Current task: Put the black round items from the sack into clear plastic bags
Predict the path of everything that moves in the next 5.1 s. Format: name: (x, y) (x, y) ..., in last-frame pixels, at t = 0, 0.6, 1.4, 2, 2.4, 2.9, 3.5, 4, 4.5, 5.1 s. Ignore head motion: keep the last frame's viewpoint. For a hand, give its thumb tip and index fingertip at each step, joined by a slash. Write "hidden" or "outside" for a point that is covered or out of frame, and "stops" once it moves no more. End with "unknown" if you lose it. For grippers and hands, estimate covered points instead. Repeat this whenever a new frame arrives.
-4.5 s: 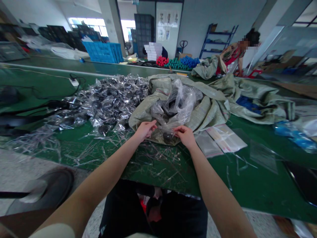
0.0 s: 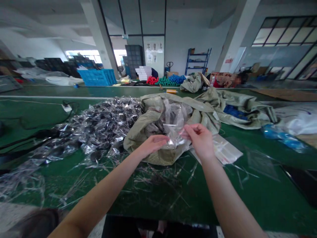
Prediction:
small clear plastic bag: (176, 136) (165, 136) (158, 138) (153, 134) (148, 133) (157, 128) (160, 136) (161, 138) (158, 129) (159, 132)
black round item: hidden hidden hidden hidden (162, 134) (164, 131) (166, 136) (164, 131) (161, 126) (161, 127)
right hand: (187, 126)/(188, 130) (164, 144)/(172, 131) (164, 142)/(164, 144) (165, 134)/(161, 135) (161, 136)/(162, 133) (164, 135)/(168, 132) (161, 135)/(163, 132) (163, 130)/(161, 133) (163, 128)/(162, 131) (165, 128)/(168, 125)

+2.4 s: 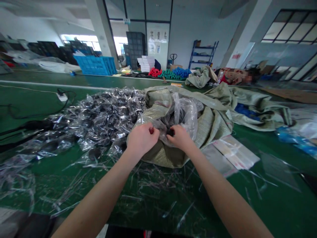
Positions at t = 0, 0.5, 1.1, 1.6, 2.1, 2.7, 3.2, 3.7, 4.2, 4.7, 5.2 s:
small clear plastic bag: (158, 131) (168, 126) (171, 135) (173, 138) (169, 127) (171, 131) (177, 135) (181, 131) (177, 124) (179, 132) (179, 136)
black round item: (171, 132) (177, 131) (178, 136) (176, 130) (174, 124) (174, 125) (177, 128) (171, 126) (171, 126) (178, 134) (178, 138)
left hand: (154, 129)/(152, 135) (168, 125)/(165, 130) (173, 128)/(169, 130) (174, 134)/(171, 133) (170, 140)/(167, 139) (162, 113)/(163, 118) (172, 127)/(172, 127) (166, 125)/(170, 127) (165, 126)/(173, 128) (172, 129)/(173, 125) (168, 126)/(169, 129)
right hand: (169, 135)/(170, 131) (177, 135)/(180, 132) (173, 135)/(174, 131) (176, 129)/(172, 132) (177, 127)/(174, 130) (182, 127)/(182, 123) (183, 127)/(184, 125) (198, 119)/(199, 120) (184, 119)/(183, 120) (188, 121)/(188, 122) (191, 127)/(192, 128)

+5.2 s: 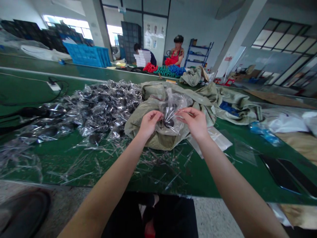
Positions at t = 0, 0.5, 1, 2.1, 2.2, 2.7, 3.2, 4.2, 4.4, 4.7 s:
small clear plastic bag: (169, 121) (162, 129) (160, 133) (165, 136) (165, 135) (163, 138) (163, 135) (166, 129) (164, 130) (161, 130)
black round item: (169, 122) (160, 132) (158, 135) (164, 138) (164, 136) (162, 140) (161, 137) (161, 132) (159, 133) (157, 132)
left hand: (161, 113)/(162, 116) (155, 122)/(156, 124) (154, 124)/(153, 121) (172, 123)/(172, 124) (172, 125)/(171, 125) (169, 127)/(168, 129) (164, 119)/(164, 119) (159, 124)/(158, 127) (156, 123)/(156, 127) (156, 123)/(156, 126)
right hand: (179, 113)/(179, 114) (172, 123)/(172, 126) (169, 127)/(168, 129) (171, 127)/(168, 129) (171, 127)/(168, 128) (169, 129)/(166, 128) (170, 129)/(167, 129) (176, 124)/(175, 125) (174, 125)/(174, 124) (168, 130)/(167, 129)

